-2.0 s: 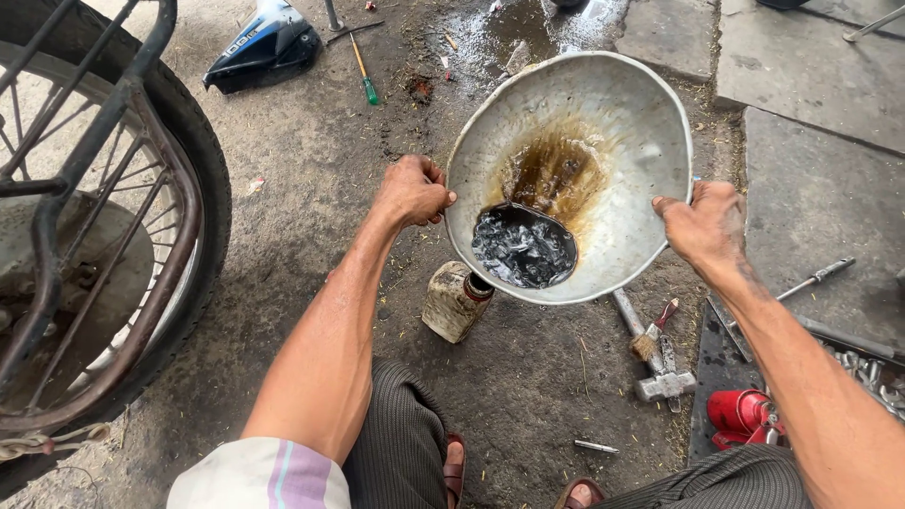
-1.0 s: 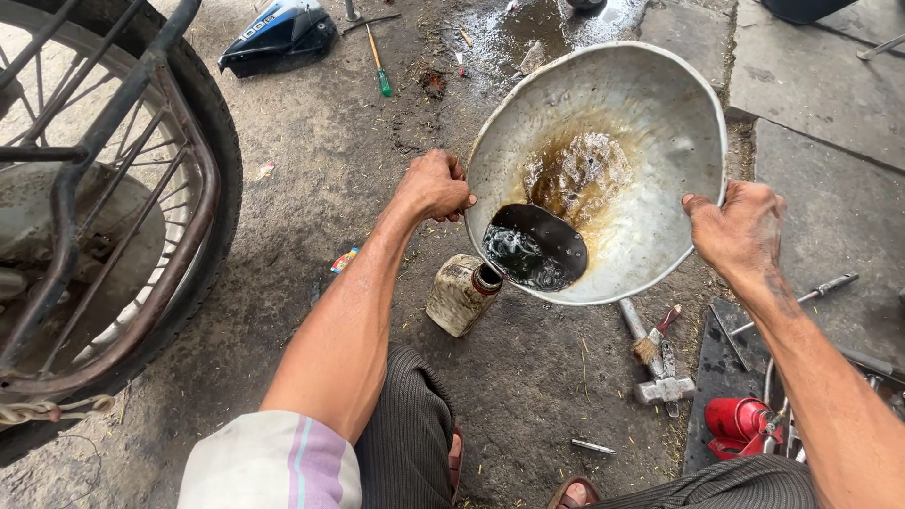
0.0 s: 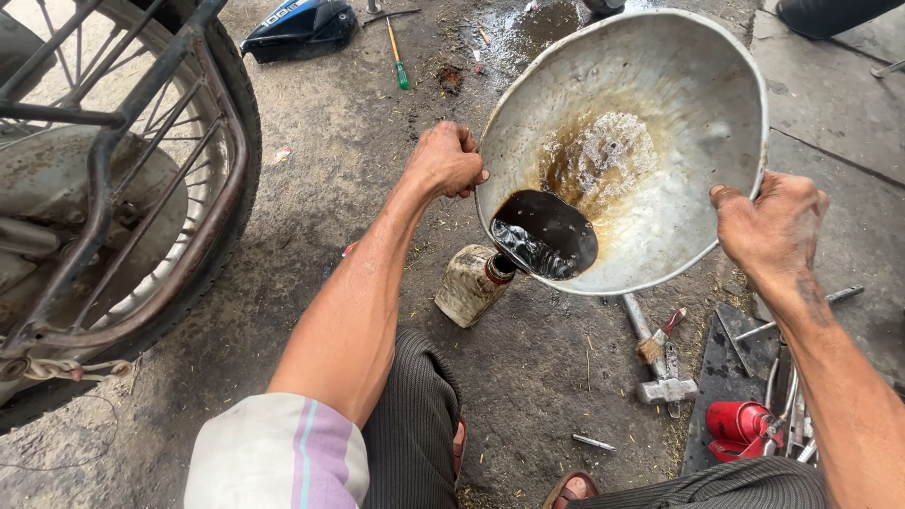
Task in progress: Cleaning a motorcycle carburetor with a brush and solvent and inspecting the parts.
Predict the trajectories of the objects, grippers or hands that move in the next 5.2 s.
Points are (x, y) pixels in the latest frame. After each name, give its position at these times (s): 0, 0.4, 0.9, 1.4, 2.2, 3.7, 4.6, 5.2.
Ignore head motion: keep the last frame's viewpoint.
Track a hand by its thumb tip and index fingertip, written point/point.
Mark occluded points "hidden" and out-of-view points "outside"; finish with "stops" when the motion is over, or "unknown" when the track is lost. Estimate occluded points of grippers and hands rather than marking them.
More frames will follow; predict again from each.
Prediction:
dented metal basin: (621, 153) (621, 148) (622, 145) (623, 145) (625, 145) (585, 164) (610, 295) (558, 328)
grimy plastic oil bottle: (471, 284) (471, 284) (471, 284) (471, 284) (471, 284) (471, 284) (486, 286) (360, 227)
left hand: (480, 173)/(475, 167) (475, 170)/(468, 164) (473, 168)/(466, 163) (471, 168)/(463, 164) (470, 169)/(457, 165) (464, 192)/(466, 191) (460, 296)/(485, 262) (357, 224)/(347, 210)
right hand: (728, 193)/(728, 203) (728, 188)/(728, 202) (731, 187)/(732, 199) (734, 185)/(735, 203) (740, 181)/(736, 204) (723, 194)/(741, 165) (684, 298)/(679, 305) (621, 319)/(632, 341)

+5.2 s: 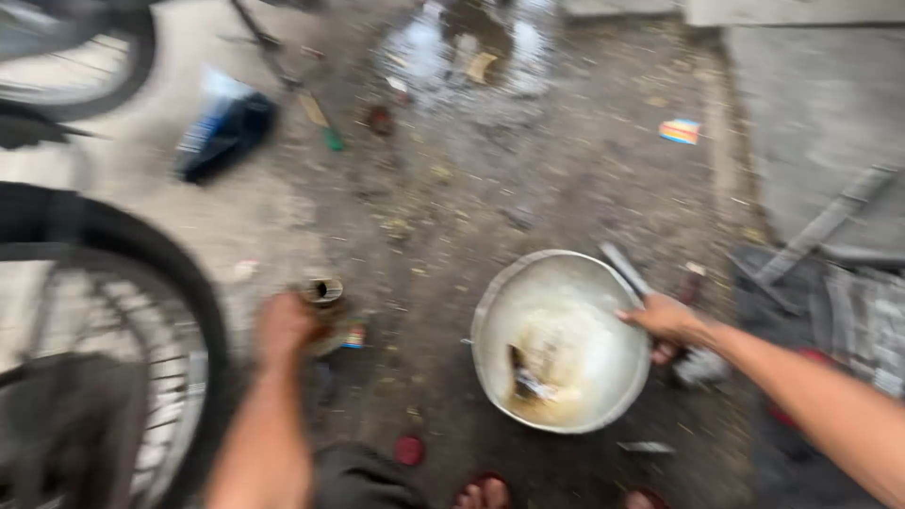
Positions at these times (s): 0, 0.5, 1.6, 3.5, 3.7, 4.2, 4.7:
dented metal basin: (561, 341) (568, 337) (573, 341) (575, 334) (560, 332) (529, 308) (601, 105)
grimy plastic oil bottle: (325, 320) (305, 333) (308, 337) hidden (289, 332) stops
red bottle cap: (409, 450) (409, 450) (279, 306) hidden (252, 298) (266, 305) (266, 305)
left hand: (319, 322)/(305, 311) (310, 347)/(259, 310) (278, 304)/(268, 299) (326, 220)/(333, 216) (258, 313)/(260, 306) (366, 227)/(332, 205) (380, 307)/(362, 283)
right hand: (621, 313)/(643, 328) (611, 292)/(628, 272) (611, 280)/(626, 254) (608, 297)/(604, 283) (630, 381)/(614, 355) (573, 312)/(571, 317) (702, 129)/(698, 111)

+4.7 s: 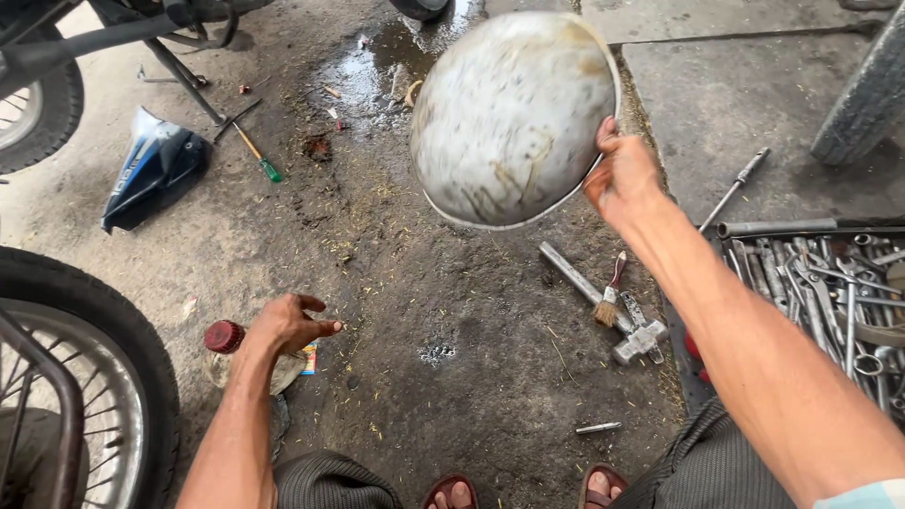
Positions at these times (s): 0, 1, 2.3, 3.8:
dented metal basin: (515, 120) (496, 238) (480, 317) (503, 314)
left hand: (339, 327)/(321, 307) (374, 322)/(347, 306) (368, 328)/(359, 314) (368, 327)/(351, 318)
right hand: (603, 134)/(598, 119) (412, 251)/(407, 247) (493, 392)/(487, 377) (560, 312)/(582, 300)

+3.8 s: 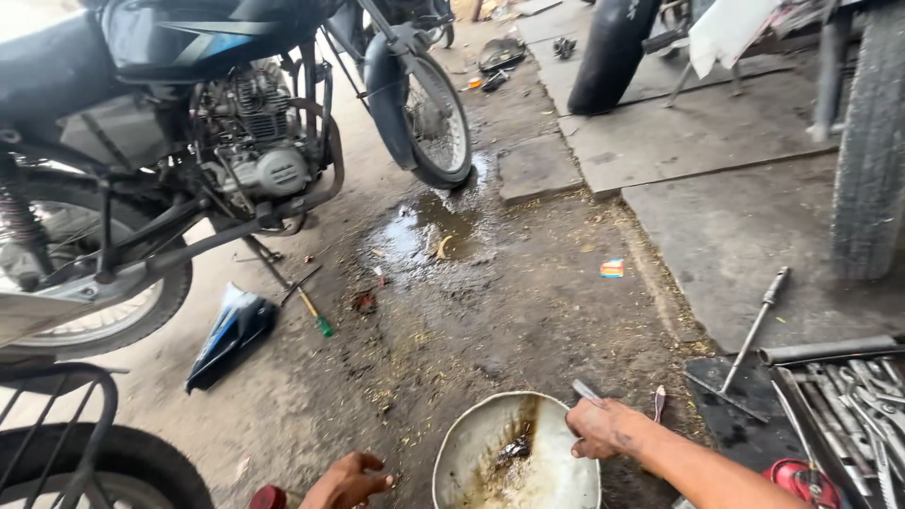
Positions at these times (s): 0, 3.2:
left hand: (390, 476)/(376, 466) (413, 454)/(401, 442)
right hand: (575, 455)/(598, 441) outside

